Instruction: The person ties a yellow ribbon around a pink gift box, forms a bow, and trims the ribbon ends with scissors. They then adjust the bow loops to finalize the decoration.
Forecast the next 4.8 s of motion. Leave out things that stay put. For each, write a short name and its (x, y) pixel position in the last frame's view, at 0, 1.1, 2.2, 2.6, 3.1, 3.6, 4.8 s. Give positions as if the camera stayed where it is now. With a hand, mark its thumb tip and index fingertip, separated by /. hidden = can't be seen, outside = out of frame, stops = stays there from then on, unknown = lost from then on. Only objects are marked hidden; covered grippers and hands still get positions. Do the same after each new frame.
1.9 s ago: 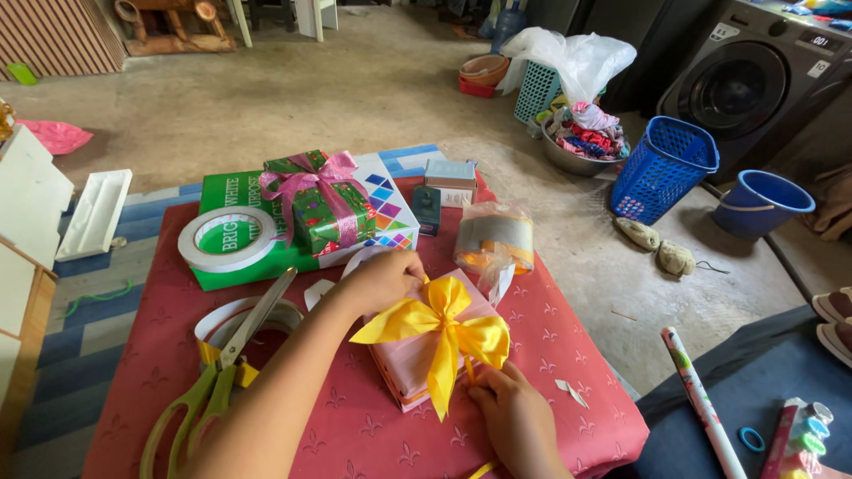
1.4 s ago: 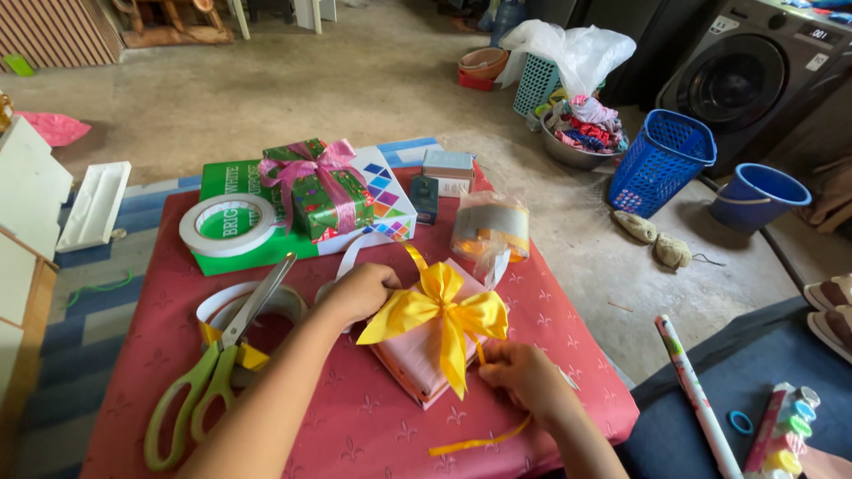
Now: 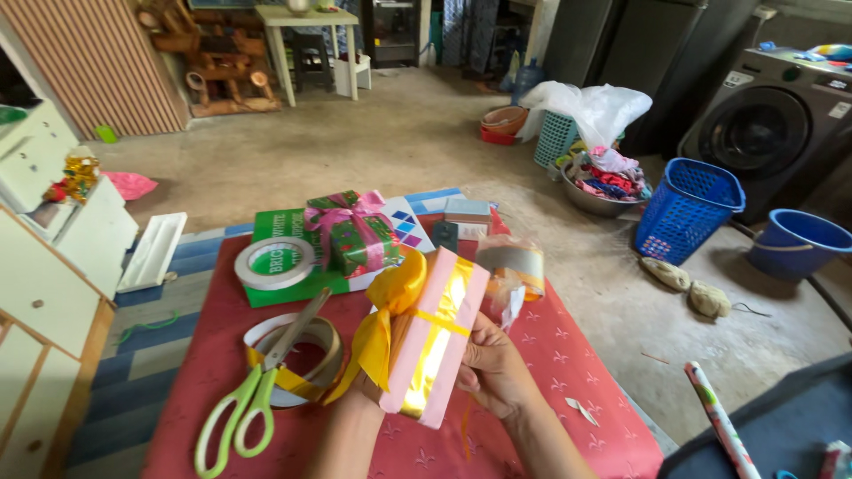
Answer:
pink gift box with yellow ribbon bow: (426, 338) (485, 420) (461, 417) (461, 428) (468, 430) (464, 426) (456, 409)
left hand: (420, 308)/(454, 318) (462, 342)/(459, 337) (443, 321)/(444, 318) (442, 335)/(451, 330) (451, 340)/(447, 336) (412, 322)/(414, 315) (404, 391)/(395, 394)
right hand: (459, 344)/(449, 324) (470, 346)/(477, 330) (441, 350)/(443, 350) (430, 368)/(428, 366) (423, 362)/(432, 354) (429, 353)/(440, 344) (532, 433)/(522, 378)

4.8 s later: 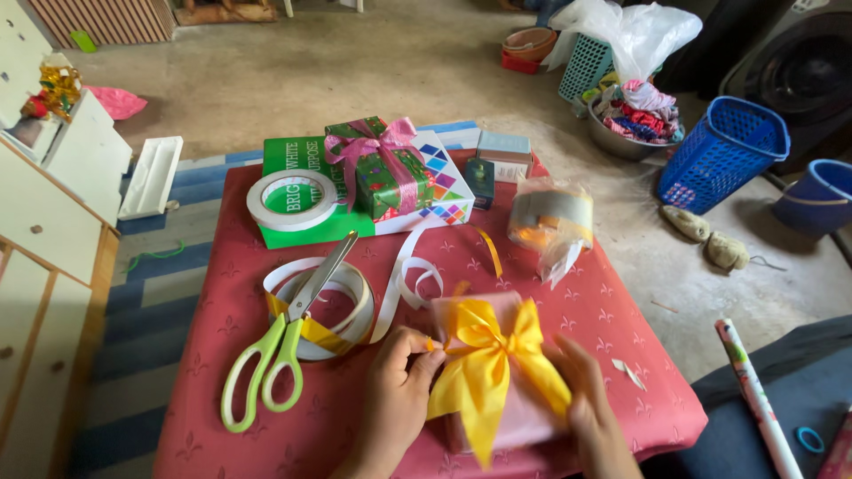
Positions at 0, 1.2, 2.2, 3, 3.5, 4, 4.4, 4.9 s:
pink gift box with yellow ribbon bow: (495, 370) (501, 354) (502, 357) (505, 361) (498, 349) (499, 332) (502, 354) (499, 344)
left hand: (440, 350)/(431, 352) (455, 389)/(461, 374) (469, 387)/(467, 409) (472, 393)/(470, 408) (464, 381)/(469, 391) (454, 366)/(449, 369) (471, 401)/(464, 390) (449, 383)/(450, 396)
right hand: (580, 400)/(562, 340) (480, 411)/(473, 389) (477, 413)/(486, 395) (504, 448)/(506, 433) (472, 410)/(480, 394) (463, 393)/(471, 376) (507, 433)/(517, 410) (466, 409)/(468, 383)

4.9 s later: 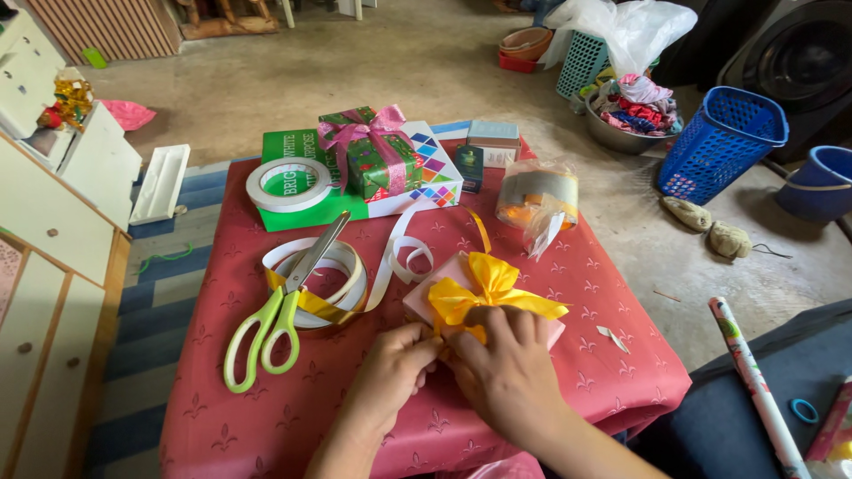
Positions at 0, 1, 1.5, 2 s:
left hand: (439, 343)/(441, 355) (433, 332)/(436, 344) (426, 327)/(424, 326) (435, 335)/(432, 330)
right hand: (453, 360)/(453, 334) (437, 375)/(435, 361) (442, 378)/(436, 342) (445, 379)/(449, 358)

